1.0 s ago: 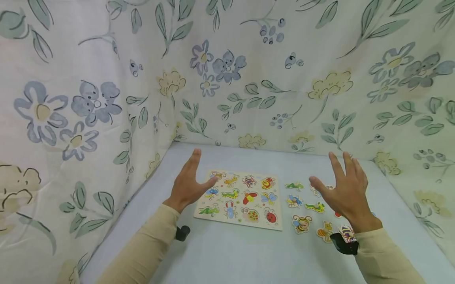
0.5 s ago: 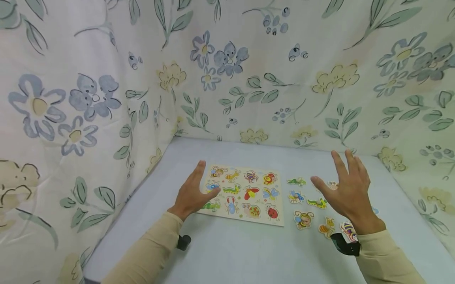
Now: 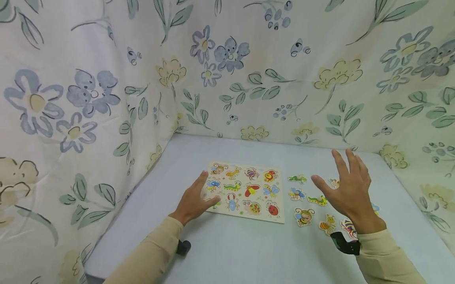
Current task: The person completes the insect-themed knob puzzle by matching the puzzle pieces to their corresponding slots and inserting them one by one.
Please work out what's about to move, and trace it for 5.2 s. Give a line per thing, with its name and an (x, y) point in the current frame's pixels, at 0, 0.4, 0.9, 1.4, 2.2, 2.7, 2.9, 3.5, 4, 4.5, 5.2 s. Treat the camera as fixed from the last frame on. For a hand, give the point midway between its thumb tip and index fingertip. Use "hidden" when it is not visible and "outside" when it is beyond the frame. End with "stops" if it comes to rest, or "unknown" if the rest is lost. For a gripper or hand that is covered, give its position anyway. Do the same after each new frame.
right hand: (325, 164) (326, 164) (329, 165) (330, 167) (331, 171) (333, 173) (331, 176) (314, 194) (305, 206) (303, 214) (302, 215)

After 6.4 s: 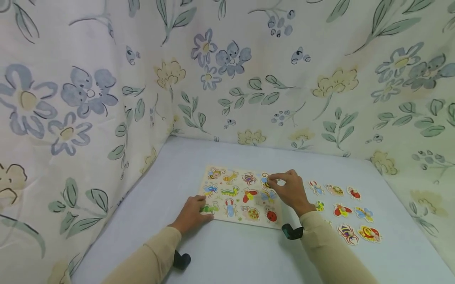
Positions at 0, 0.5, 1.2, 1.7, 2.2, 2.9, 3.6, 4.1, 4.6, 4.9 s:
bee puzzle piece: (268, 182) (246, 172) (223, 169) (214, 175) (213, 176) (212, 176) (215, 174) stops
right hand: (268, 182) (244, 171) (221, 167) (214, 173) (212, 175) (211, 175) (236, 154) (264, 157) (294, 173) (318, 184)

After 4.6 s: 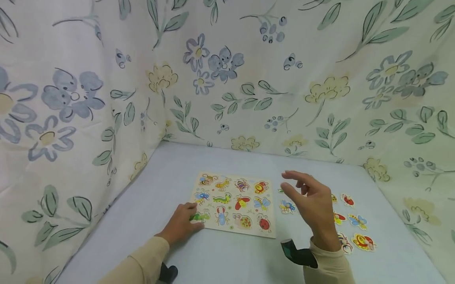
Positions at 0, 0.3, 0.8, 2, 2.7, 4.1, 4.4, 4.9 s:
orange ant puzzle piece: (318, 239) (318, 239) (318, 239) (322, 236) (322, 231) (306, 186) (295, 179) (272, 170)
right hand: (285, 179) (309, 191) (337, 201) (320, 233) (320, 230) (308, 185) (297, 177) (273, 167)

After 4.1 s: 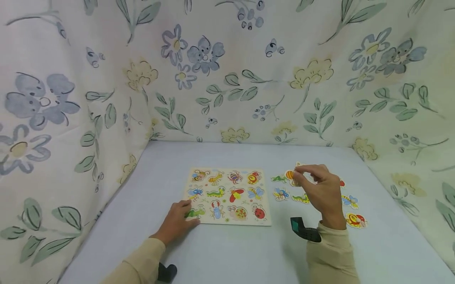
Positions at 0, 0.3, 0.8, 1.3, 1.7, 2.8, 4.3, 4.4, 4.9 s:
orange ant puzzle piece: (293, 174) (281, 167) (259, 161) (241, 159) (230, 161) (212, 180) stops
right hand: (296, 173) (284, 165) (260, 158) (241, 156) (229, 158) (211, 177) (223, 162) (226, 164) (248, 173)

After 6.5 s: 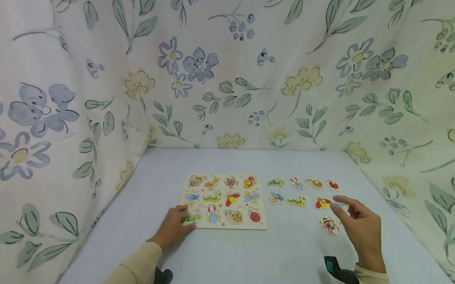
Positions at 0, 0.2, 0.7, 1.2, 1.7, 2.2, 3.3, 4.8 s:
striped spider puzzle piece: (329, 226) (329, 226) (329, 226) (328, 224) (328, 221) (325, 201) (284, 164) (232, 171)
right hand: (335, 202) (332, 207) (333, 218) (332, 225) (335, 221) (334, 200) (289, 164) (230, 168)

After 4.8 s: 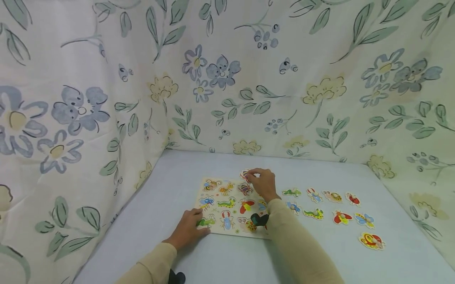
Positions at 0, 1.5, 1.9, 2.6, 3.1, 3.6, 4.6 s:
striped spider puzzle piece: (248, 177) (246, 188) stops
right hand: (247, 174) (251, 175) (260, 174) (306, 193) (365, 207) (386, 225) (379, 238)

